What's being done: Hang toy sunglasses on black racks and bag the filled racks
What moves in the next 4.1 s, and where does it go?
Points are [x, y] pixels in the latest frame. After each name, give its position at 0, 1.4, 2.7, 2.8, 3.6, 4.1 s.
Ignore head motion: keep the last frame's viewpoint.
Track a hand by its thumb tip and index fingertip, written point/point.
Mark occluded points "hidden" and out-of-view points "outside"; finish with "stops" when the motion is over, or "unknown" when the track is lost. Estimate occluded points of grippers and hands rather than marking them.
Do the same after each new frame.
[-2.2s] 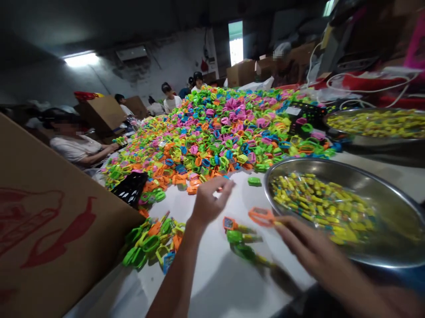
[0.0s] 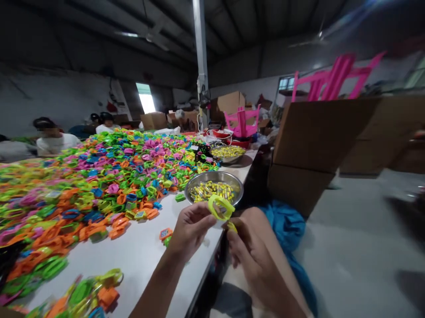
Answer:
yellow toy watch: [220, 208] [169, 257] [170, 253] stops
orange toy watch: hidden [152, 212] [180, 191] [182, 190] [181, 193] [178, 193]
yellow wrapped candy: [232, 227] hidden [178, 251] stops
left hand: [217, 220]/[216, 212] [148, 216]/[152, 212] [181, 196]/[181, 199] [184, 196]/[185, 196] [183, 199]/[184, 201] [180, 199]/[182, 199]
right hand: [229, 231]/[220, 227] [179, 255]/[178, 254] [192, 192]/[191, 198] [191, 194]/[187, 200] [189, 195]/[186, 203] [184, 198]/[183, 203]

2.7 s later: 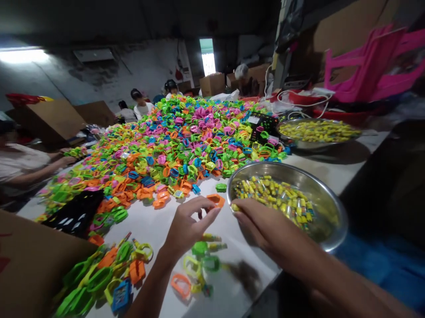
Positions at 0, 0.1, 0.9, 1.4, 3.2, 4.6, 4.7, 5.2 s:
orange toy watch: [215, 201] [218, 203] [218, 202] [213, 201] [175, 247] stops
orange toy watch: hidden hidden hidden hidden [167, 208] [233, 221] stops
yellow wrapped candy: [235, 208] [233, 211] [231, 207] [230, 211] [186, 249] stops
yellow wrapped candy: hidden hidden hidden hidden [272, 208] [251, 229] stops
left hand: [217, 208]/[216, 212] [221, 212]/[222, 215] [219, 212]/[220, 219] [214, 211]/[217, 215] [169, 208]/[164, 214] [237, 232]/[240, 235] [237, 232]/[240, 235] [232, 233]/[236, 236]
right hand: [236, 212]/[232, 215] [233, 217]/[226, 218] [230, 211]/[224, 217] [221, 216]/[218, 217] [273, 213]/[267, 214] [243, 232]/[241, 239] [243, 232]/[240, 238] [245, 234]/[240, 233]

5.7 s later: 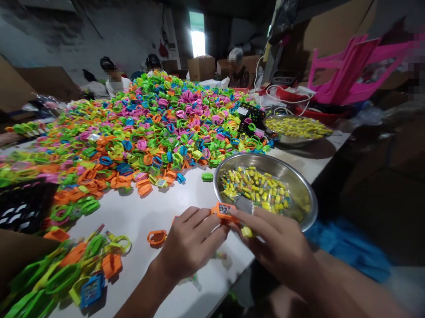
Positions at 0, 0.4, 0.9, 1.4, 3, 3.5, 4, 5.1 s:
orange toy watch: [224, 211] [227, 215] [221, 209] [229, 217] hidden [164, 245] stops
orange toy watch: hidden hidden hidden hidden hidden [136, 188] [158, 200] [206, 191]
yellow wrapped candy: [246, 231] [251, 256] [279, 242] [302, 230] hidden hidden [183, 248] hidden
yellow wrapped candy: hidden hidden hidden hidden hidden hidden [259, 220] [226, 206]
left hand: [223, 227]/[223, 234] [224, 230]/[221, 240] [220, 222]/[222, 224] [231, 229]/[233, 230] [187, 202]/[193, 209] [147, 194]/[150, 192] [162, 195]/[164, 194] [210, 203]/[209, 201]
right hand: [241, 230]/[229, 214] [250, 241]/[228, 226] unknown

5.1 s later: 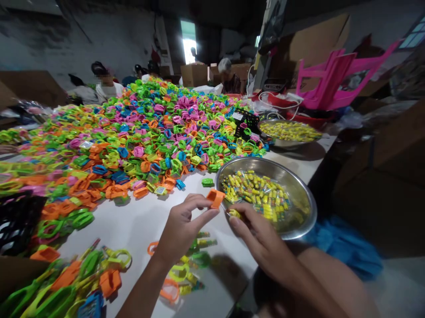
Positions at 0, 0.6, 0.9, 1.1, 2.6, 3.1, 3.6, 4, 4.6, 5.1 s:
orange toy watch: [215, 199] [213, 205] [213, 206] [218, 209] [173, 255] stops
yellow toy watch: [161, 190] [161, 190] [161, 190] [161, 190] [168, 214] [196, 201] [218, 205] [221, 207] [226, 209] [201, 232]
yellow wrapped candy: [234, 213] [229, 212] [230, 213] [235, 215] [186, 257] stops
yellow wrapped candy: hidden hidden hidden hidden hidden [244, 202] [231, 215] [232, 218] [237, 214] [221, 228]
left hand: [218, 211]/[217, 209] [219, 216]/[215, 213] [222, 217]/[220, 213] [207, 211]/[212, 209] [175, 209]/[171, 214] [195, 207]/[194, 197] [218, 216]/[221, 216] [219, 217]/[225, 218] [225, 223]/[234, 223] [172, 188]/[174, 189]
right hand: [231, 218]/[224, 214] [228, 213]/[221, 229] [229, 213]/[226, 229] [230, 213]/[221, 220] unknown

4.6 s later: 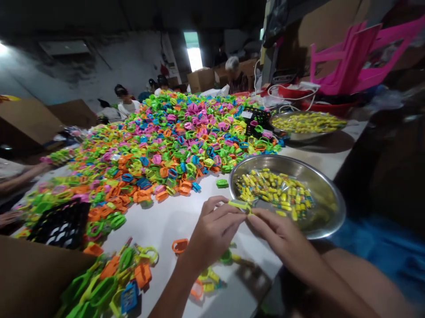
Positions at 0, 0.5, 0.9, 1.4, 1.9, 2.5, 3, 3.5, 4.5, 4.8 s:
yellow toy watch: [240, 207] [216, 229] [221, 228] stops
orange toy watch: hidden [187, 186] [201, 198] [227, 201] [229, 195] [231, 197] [236, 202] [227, 211] [213, 231] [213, 231]
blue toy watch: [196, 187] [196, 187] [196, 187] [196, 187] [196, 187] [196, 187] [196, 187] [197, 189] [198, 192] [205, 196]
yellow wrapped candy: [252, 212] [237, 226] [228, 235] stops
yellow wrapped candy: hidden hidden [264, 196] [261, 206] [248, 204] [247, 202] [251, 208] [243, 214] [224, 238] [224, 238]
left hand: [241, 220]/[249, 220] [189, 190]/[191, 191] [205, 201]/[200, 201] [226, 196]/[221, 205] [234, 204]/[234, 207] [236, 207]/[238, 209] [242, 212]/[245, 214] [201, 186]/[206, 194] [202, 191]/[199, 192] [213, 203]/[204, 202]
right hand: [248, 216]/[249, 230] [227, 233]/[230, 238] [267, 207]/[262, 205] [265, 210]/[260, 207] [246, 206]/[238, 203] [243, 204]/[238, 205] [246, 206]/[243, 211] [238, 217]/[234, 218] [259, 199]/[257, 198] [256, 195]/[254, 195]

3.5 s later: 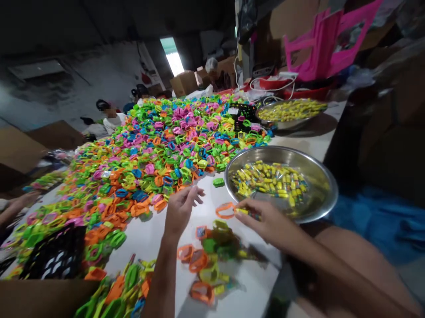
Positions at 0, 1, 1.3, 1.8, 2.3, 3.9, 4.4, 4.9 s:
orange toy watch: [226, 210] [215, 232] stops
blue toy watch: [195, 193] [196, 196] [203, 199] [230, 272] outside [181, 288] stops
green toy watch: hidden hidden hidden [169, 216] [169, 216] [172, 209] [193, 225] [218, 258]
yellow wrapped candy: [242, 211] [228, 239] [228, 239] [228, 239] [228, 239] [228, 239] [228, 239] hidden
yellow wrapped candy: hidden hidden [247, 181] [266, 288] outside hidden hidden hidden
yellow wrapped candy: hidden hidden hidden hidden hidden hidden [258, 196] [258, 186]
left hand: [196, 190]/[203, 197] [200, 195]/[197, 196] [211, 205]/[203, 205] [240, 298]/[242, 302] outside [180, 205]/[175, 211] [196, 229]/[192, 228] [221, 273]/[215, 264]
right hand: [237, 215]/[234, 217] [256, 193]/[254, 192] [253, 190]/[251, 191] [269, 303]/[256, 298] outside [285, 185]/[274, 190] [265, 201]/[259, 198] [261, 189]/[262, 191]

